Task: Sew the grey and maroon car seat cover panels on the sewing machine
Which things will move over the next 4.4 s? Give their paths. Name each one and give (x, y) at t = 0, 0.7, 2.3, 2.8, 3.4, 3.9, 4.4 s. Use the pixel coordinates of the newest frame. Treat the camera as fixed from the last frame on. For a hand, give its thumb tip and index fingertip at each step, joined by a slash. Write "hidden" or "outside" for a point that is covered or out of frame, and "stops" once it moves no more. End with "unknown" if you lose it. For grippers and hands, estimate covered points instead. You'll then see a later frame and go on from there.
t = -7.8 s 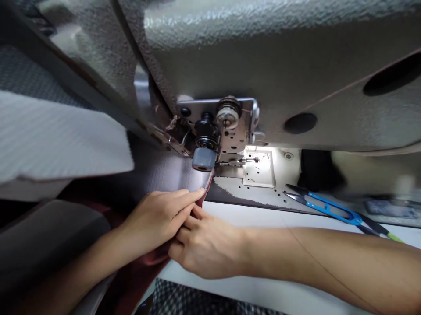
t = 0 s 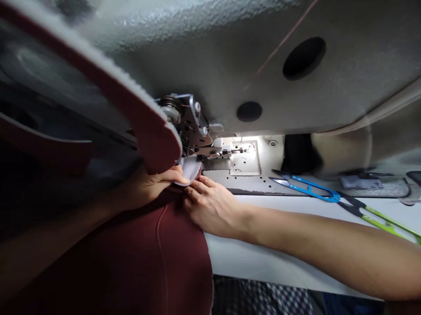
grey and maroon car seat cover: (99, 201) (93, 202) (6, 216) outside (21, 224) (73, 205) (76, 224)
left hand: (181, 178)/(185, 188) (183, 180)/(192, 178) unknown
right hand: (186, 207)/(189, 204) (192, 204)/(192, 201) (201, 194)/(190, 185) (200, 198)/(194, 189) (198, 197)/(184, 182) (198, 197)/(186, 183) (204, 201)/(197, 194)

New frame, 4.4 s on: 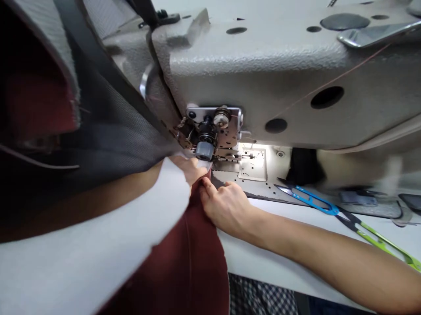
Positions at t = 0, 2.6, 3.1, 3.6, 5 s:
grey and maroon car seat cover: (99, 201) (54, 200) (60, 199) (82, 198) (95, 192)
right hand: (212, 198)/(205, 191) (188, 219)/(177, 203) (189, 212)/(182, 204) (186, 223)/(178, 203) (183, 243)/(167, 227)

